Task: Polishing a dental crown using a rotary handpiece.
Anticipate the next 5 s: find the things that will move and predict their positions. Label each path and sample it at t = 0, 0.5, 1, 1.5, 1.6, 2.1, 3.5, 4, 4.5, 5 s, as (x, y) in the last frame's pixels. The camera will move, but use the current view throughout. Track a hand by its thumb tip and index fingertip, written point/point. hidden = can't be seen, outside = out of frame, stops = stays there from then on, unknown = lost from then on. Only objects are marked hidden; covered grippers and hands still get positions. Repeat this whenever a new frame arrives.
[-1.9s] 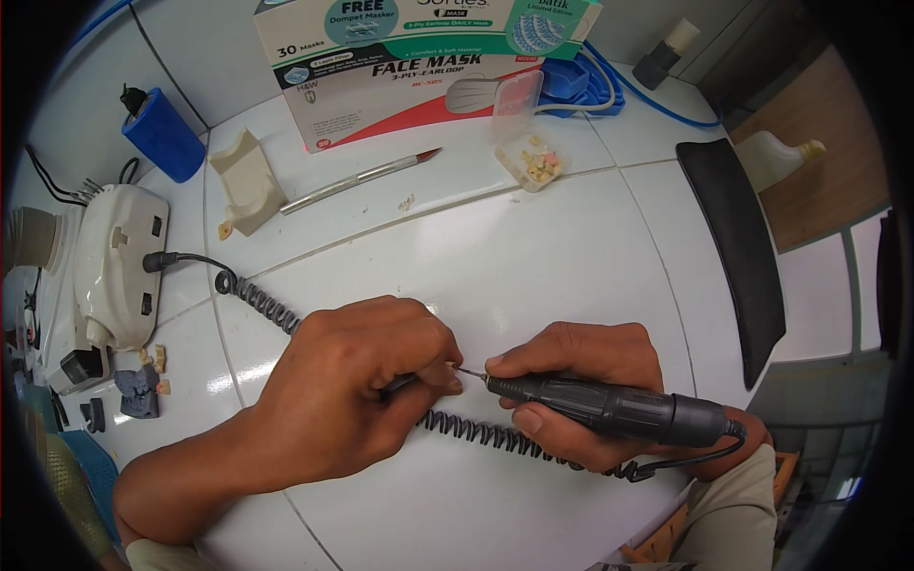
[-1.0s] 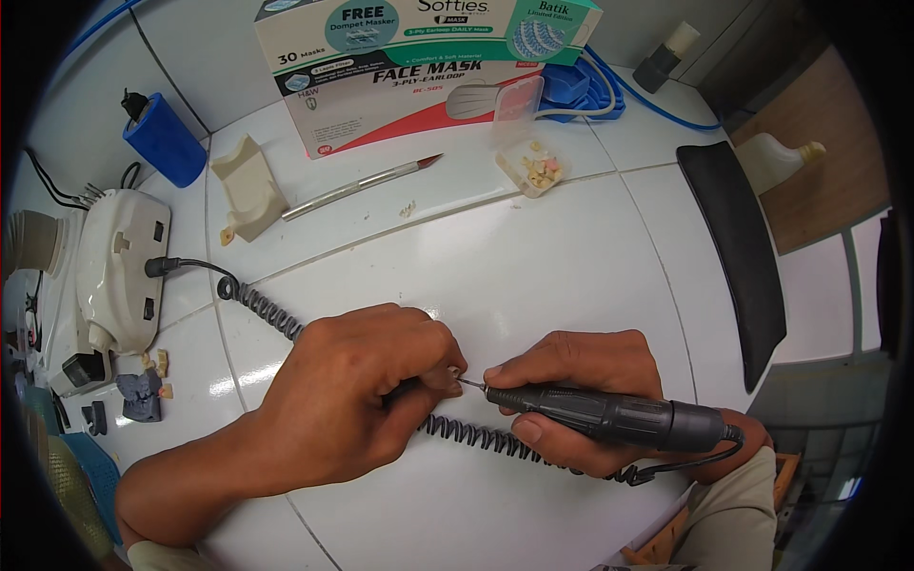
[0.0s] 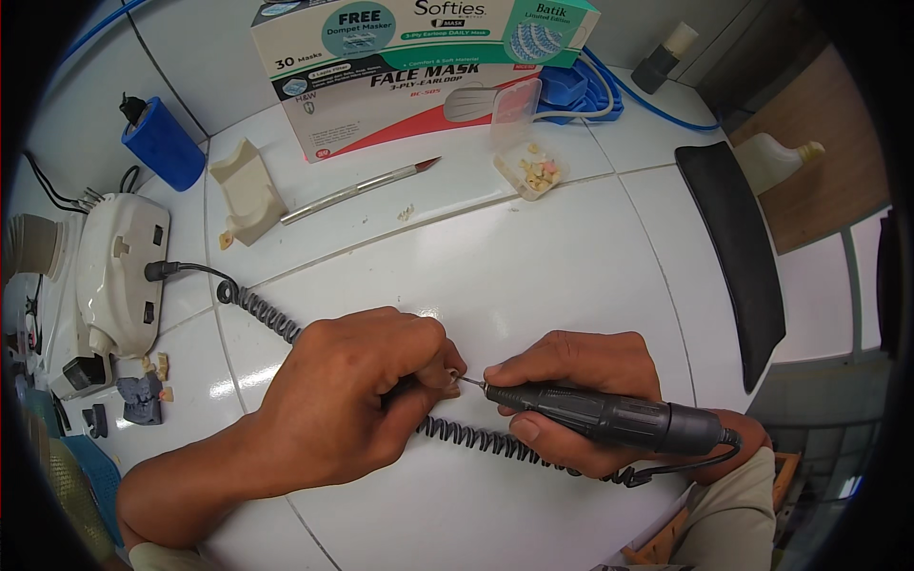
dark gray rotary handpiece: (603, 414) (612, 409) (609, 411) (609, 414) (610, 417) (619, 408) (619, 404) (627, 363) (588, 351) (572, 340)
small ivory dental crown: (453, 375) (455, 374) (454, 373) (453, 377) (453, 376) (457, 369) (455, 371) (455, 363) (451, 334) (446, 333)
left hand: (430, 392)/(432, 392) (433, 391)/(432, 390) (443, 388)/(430, 379) (444, 389)/(438, 373) (441, 391)/(438, 373) (441, 385)/(440, 366) (445, 384)/(433, 378) (444, 382)/(436, 368) (434, 349)/(452, 332) (438, 341)/(463, 326)
right hand: (512, 426)/(497, 375) (521, 424)/(507, 371) (520, 426)/(504, 373) (524, 428)/(508, 375) (525, 431)/(507, 379) (538, 420)/(517, 372) (537, 418)/(516, 366) (549, 354)/(534, 292) (503, 318)/(501, 285) (493, 301)/(509, 296)

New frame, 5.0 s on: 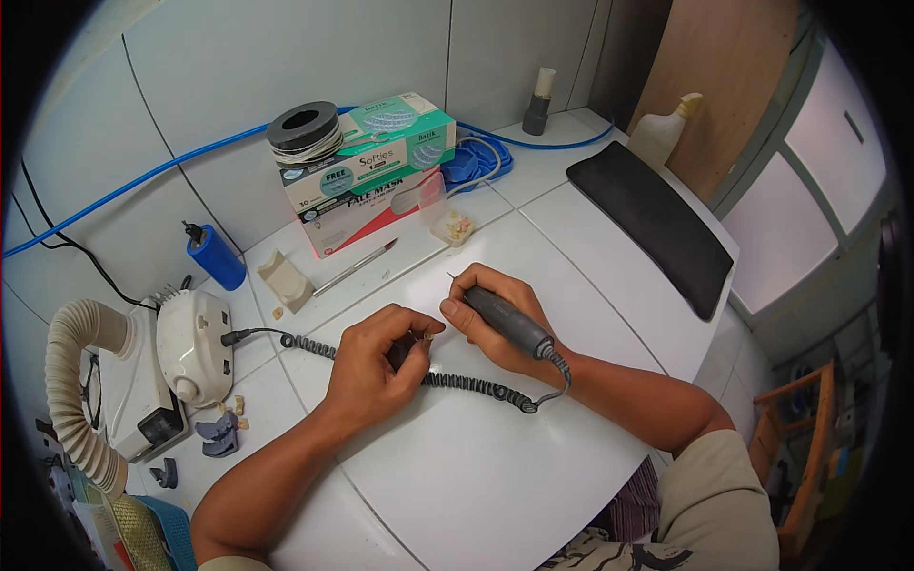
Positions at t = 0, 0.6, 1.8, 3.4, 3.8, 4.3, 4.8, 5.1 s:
dark gray rotary handpiece: (507, 320) (510, 347) (531, 331) (513, 362) (512, 363) (513, 363) (512, 363) (532, 323)
small ivory dental crown: (426, 337) (443, 350) (430, 348) (447, 357) (447, 362) (447, 362) (447, 365) (441, 357)
left hand: (422, 343)/(435, 331) (430, 361)/(446, 342) (419, 354)/(428, 342) (441, 367)/(443, 351) (445, 372)/(441, 356) (446, 375)/(442, 358) (446, 374)/(444, 360) (437, 365)/(437, 352)
right hand: (447, 309)/(459, 307) (449, 357)/(459, 331) (467, 331)/(453, 300) (459, 364)/(458, 341) (459, 367)/(458, 342) (457, 365)/(458, 341) (456, 370)/(457, 342) (476, 331)/(458, 300)

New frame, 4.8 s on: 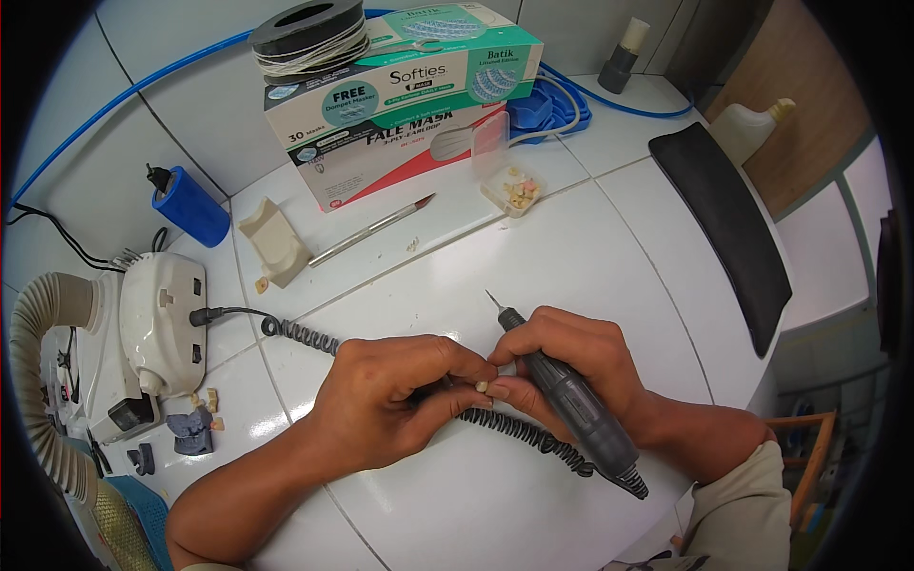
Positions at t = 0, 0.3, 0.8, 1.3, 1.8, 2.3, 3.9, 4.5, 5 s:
dark gray rotary handpiece: (568, 397) (612, 357) (614, 344) (609, 411) (596, 439) (600, 396) (599, 383) stops
small ivory dental crown: (483, 385) (475, 372) (472, 358) (468, 358) (470, 386) (465, 368) stops
left hand: (478, 395)/(480, 378) (468, 382)/(472, 366) (467, 368)/(466, 354) (461, 366)/(460, 344) (469, 404)/(463, 389) (463, 381)/(456, 369) stops
right hand: (493, 393)/(501, 357) (536, 359)/(512, 299) (580, 338)/(514, 326) (544, 419)/(505, 364) (519, 422)/(503, 373) (523, 407)/(505, 366) (520, 390)/(504, 355) stops

